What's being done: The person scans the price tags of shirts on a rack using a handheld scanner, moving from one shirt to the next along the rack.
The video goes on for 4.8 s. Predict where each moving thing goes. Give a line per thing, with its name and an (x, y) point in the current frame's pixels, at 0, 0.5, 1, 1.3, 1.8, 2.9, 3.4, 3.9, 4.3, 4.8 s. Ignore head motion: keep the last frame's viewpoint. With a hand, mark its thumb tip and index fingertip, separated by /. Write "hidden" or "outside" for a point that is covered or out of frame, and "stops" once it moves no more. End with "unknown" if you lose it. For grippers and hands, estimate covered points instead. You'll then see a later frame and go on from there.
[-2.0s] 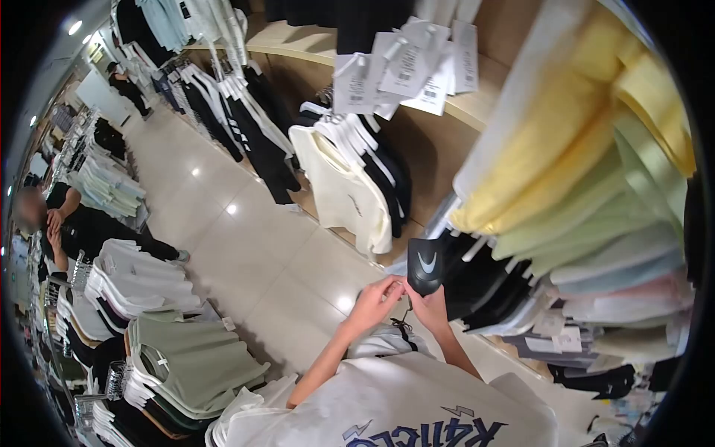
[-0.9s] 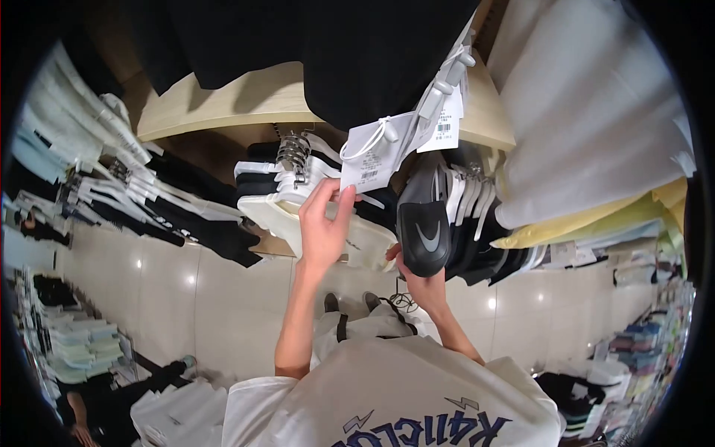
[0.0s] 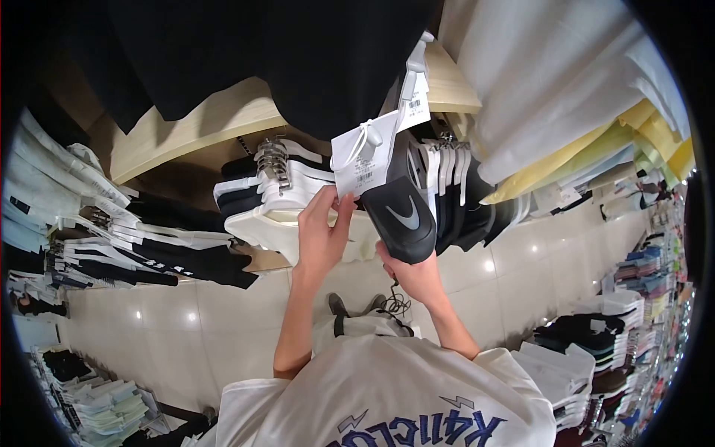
black handheld barcode scanner: (402, 221) (401, 218) (416, 218) (423, 218) (437, 214) (417, 201) (409, 206) (413, 199) (431, 198) (446, 198)
white price tag with looped cord: (363, 155) (368, 155) (358, 150) (376, 158) (375, 129) stops
white price tag of black shirt: (379, 111) (379, 111) (379, 111) (379, 111) (379, 111) (372, 130) (368, 136) (372, 123) (366, 107) (366, 107)
left hand: (352, 197)/(346, 201) (354, 196)/(347, 205) (335, 194)/(327, 195) (346, 207)/(321, 208) (387, 185)/(378, 175) (357, 182)/(354, 188) (356, 188)/(353, 191) (356, 176)/(353, 180) (385, 180)/(379, 179) (387, 141)/(367, 116)
right hand: (377, 246)/(383, 238) (381, 242)/(388, 242) (395, 245)/(399, 238) (401, 244)/(404, 234) (416, 239)/(418, 227) (394, 232)/(396, 223) (387, 234)/(390, 228) (389, 226)/(393, 224) (405, 222)/(409, 218) (422, 220)/(425, 217)

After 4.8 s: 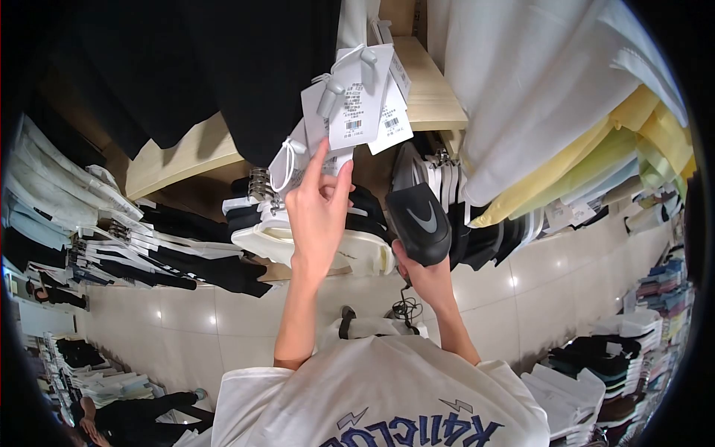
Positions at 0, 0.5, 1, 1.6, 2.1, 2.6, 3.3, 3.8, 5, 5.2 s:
black handheld barcode scanner: (419, 223) (419, 221) (412, 208) (401, 200) (408, 205) (426, 224) (440, 221) (422, 209) (427, 212) (433, 214)
white price tag with security pin: (357, 101) (365, 100) (352, 128) (340, 131) (337, 128) (349, 110) stops
bright white barcode price tag: (391, 120) (391, 120) (391, 120) (391, 120) (391, 120) (391, 120) (394, 112) (377, 138) (378, 118) (403, 94)
left hand: (346, 169)/(328, 144) (350, 157)/(348, 150) (345, 184)/(341, 181) (335, 188)/(332, 183) (329, 180)/(328, 176) (344, 182)/(320, 164) (384, 157)/(388, 161) (364, 188)/(361, 192) (365, 174)/(364, 174) (370, 175)/(368, 179)
right hand: (392, 247)/(397, 243) (395, 243)/(397, 239) (387, 234)/(388, 228) (370, 226)/(376, 226) (382, 229)/(383, 235) (402, 244)/(406, 244) (414, 242)/(418, 240) (398, 232)/(401, 221) (400, 232)/(406, 227) (408, 233)/(412, 228)

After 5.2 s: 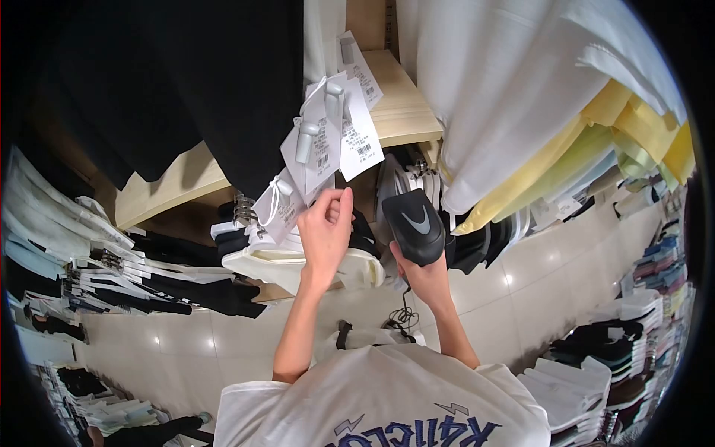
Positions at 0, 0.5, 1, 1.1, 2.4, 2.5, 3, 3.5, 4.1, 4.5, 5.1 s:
black handheld barcode scanner: (414, 227) (434, 227) (430, 223) (429, 223) (398, 196) (401, 193) (402, 194) (412, 212) (403, 236) (393, 243) (366, 246)
white price tag with looped cord: (278, 206) (278, 206) (278, 206) (278, 206) (278, 206) (278, 206) (278, 206) (278, 206) (278, 206) (295, 210) (299, 217)
long white price tag with security pin: (361, 72) (361, 72) (356, 69) (360, 71) (345, 114) (345, 115) (349, 111) (361, 89) (361, 89) (361, 89) hidden
left hand: (349, 194)/(348, 198) (402, 114)/(394, 95) (373, 105)/(360, 86) (375, 102)/(363, 87) (339, 163)/(331, 145) (336, 164)/(328, 144) (340, 163)/(333, 137) (361, 224)/(365, 212) (322, 200)/(323, 199) (335, 209)/(341, 208) (347, 231)/(346, 213)
right hand: (391, 247)/(395, 242) (410, 245)/(413, 241) (406, 242)/(411, 237) (406, 244)/(410, 239) (376, 217)/(380, 224) (378, 214)/(381, 223) (378, 214)/(382, 219) (385, 232)/(389, 233) (381, 253)/(385, 255) (371, 266)/(378, 263) (346, 269)/(349, 267)

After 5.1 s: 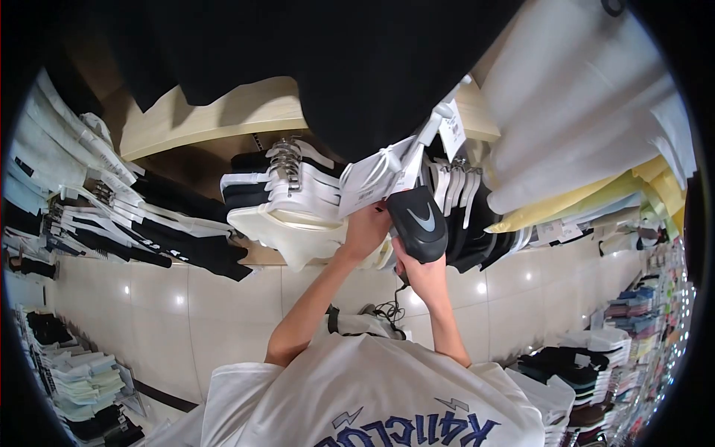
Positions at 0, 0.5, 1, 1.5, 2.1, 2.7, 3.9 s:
black handheld barcode scanner: (418, 225) (401, 226) (370, 242) (351, 277) (241, 287) (180, 273) (129, 247)
white price tag with looped cord: (370, 181) (371, 159) (371, 159) (371, 159) (371, 159) (371, 159) hidden
white marbled T-shirt with black patch: hidden (49, 156) (49, 156) (49, 156) (49, 156) (49, 156) (56, 175)
left hand: (396, 207)/(397, 189) (373, 220)/(383, 218) (359, 301)/(354, 282) (357, 326)/(350, 308) (245, 339)/(242, 325) (144, 288)/(149, 283) (116, 217)/(117, 210)
right hand: (393, 245)/(395, 243) (375, 242)/(378, 240) (348, 261)/(353, 264) (337, 300)/(342, 289) (233, 309)/(234, 306) (173, 291)/(176, 284) (127, 253)/(126, 256)

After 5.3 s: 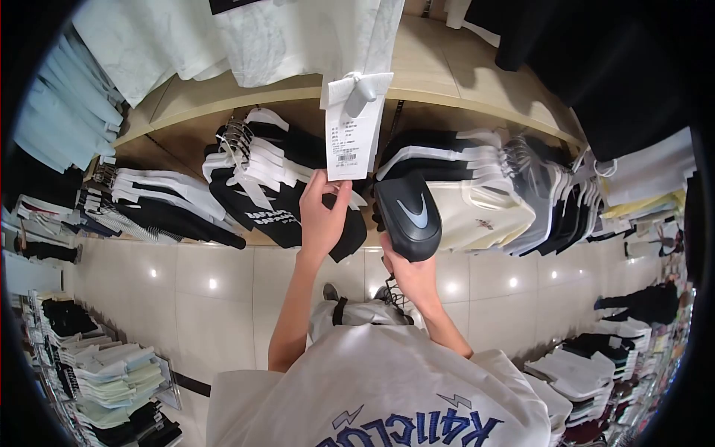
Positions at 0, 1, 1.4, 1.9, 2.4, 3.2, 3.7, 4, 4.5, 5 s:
black handheld barcode scanner: (408, 217) (438, 209) (435, 199) (426, 195) (418, 195) (421, 206) (441, 205) (473, 190) (446, 174) (424, 162)
second price tag of marbled shirt: hidden (398, 135) (413, 137) (402, 132) (401, 135) (327, 135) hidden hidden hidden hidden
third price tag of marbled shirt: hidden hidden hidden hidden hidden hidden hidden hidden (355, 84) (382, 103)
white marbled T-shirt with black patch: (251, 39) (266, 16) (266, 16) (266, 16) (266, 16) (270, 30) (261, 4) (261, 4) (261, 4) (255, 11)
left hand: (346, 182)/(344, 176) (386, 160)/(379, 151) (403, 172)/(403, 169) (393, 178)/(390, 175) (388, 182)/(386, 174) (314, 168)/(327, 162) (363, 178)/(380, 169) (427, 134)/(407, 103) (357, 125)/(327, 112) (361, 144)/(351, 136)
right hand: (378, 242)/(385, 223) (414, 225)/(418, 230) (414, 224)/(420, 207) (412, 221)/(415, 208) (399, 221)/(404, 206) (394, 225)/(396, 227) (414, 218)/(416, 223) (450, 204)/(450, 208) (428, 196)/(429, 185) (401, 186)/(405, 173)

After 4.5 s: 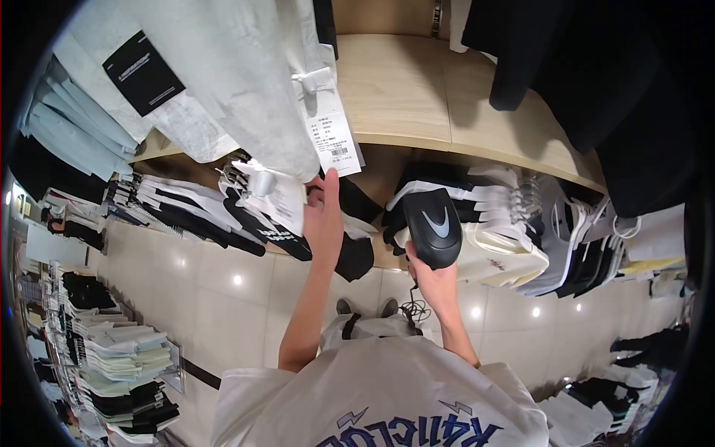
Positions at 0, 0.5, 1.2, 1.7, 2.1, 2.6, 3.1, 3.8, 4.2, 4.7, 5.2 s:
black handheld barcode scanner: (431, 227) (397, 217) (380, 224) (379, 227) (411, 238) (399, 263) (339, 273) (298, 227) (309, 218) (302, 220) (296, 273)
third price tag of marbled shirt: (332, 129) (367, 145) (300, 168) (297, 168) hidden hidden hidden hidden hidden hidden hidden
small white barcode price tag: hidden hidden hidden hidden hidden (334, 139) (329, 153) (302, 174) (306, 169) (313, 164) (337, 124)
white marbled T-shirt with black patch: (190, 78) (202, 78) (215, 85) (218, 90) (210, 96) stops
left hand: (331, 174)/(304, 159) (342, 189)/(334, 180) (339, 190)/(338, 200) (339, 207)/(332, 183) (312, 205)/(311, 190) (305, 153)/(311, 147) (303, 168)/(300, 162) (275, 193)/(267, 188) (274, 199)/(268, 190) (271, 203)/(269, 195) (266, 265)/(264, 270)
right hand: (406, 250)/(411, 236) (369, 242)/(377, 228) (353, 245)/(365, 229) (349, 248)/(358, 241) (377, 252)/(383, 252) (371, 268)/(373, 264) (316, 285)/(320, 267) (277, 243)/(283, 248) (286, 237)/(291, 237) (282, 238)/(286, 237) (288, 292)/(297, 286)

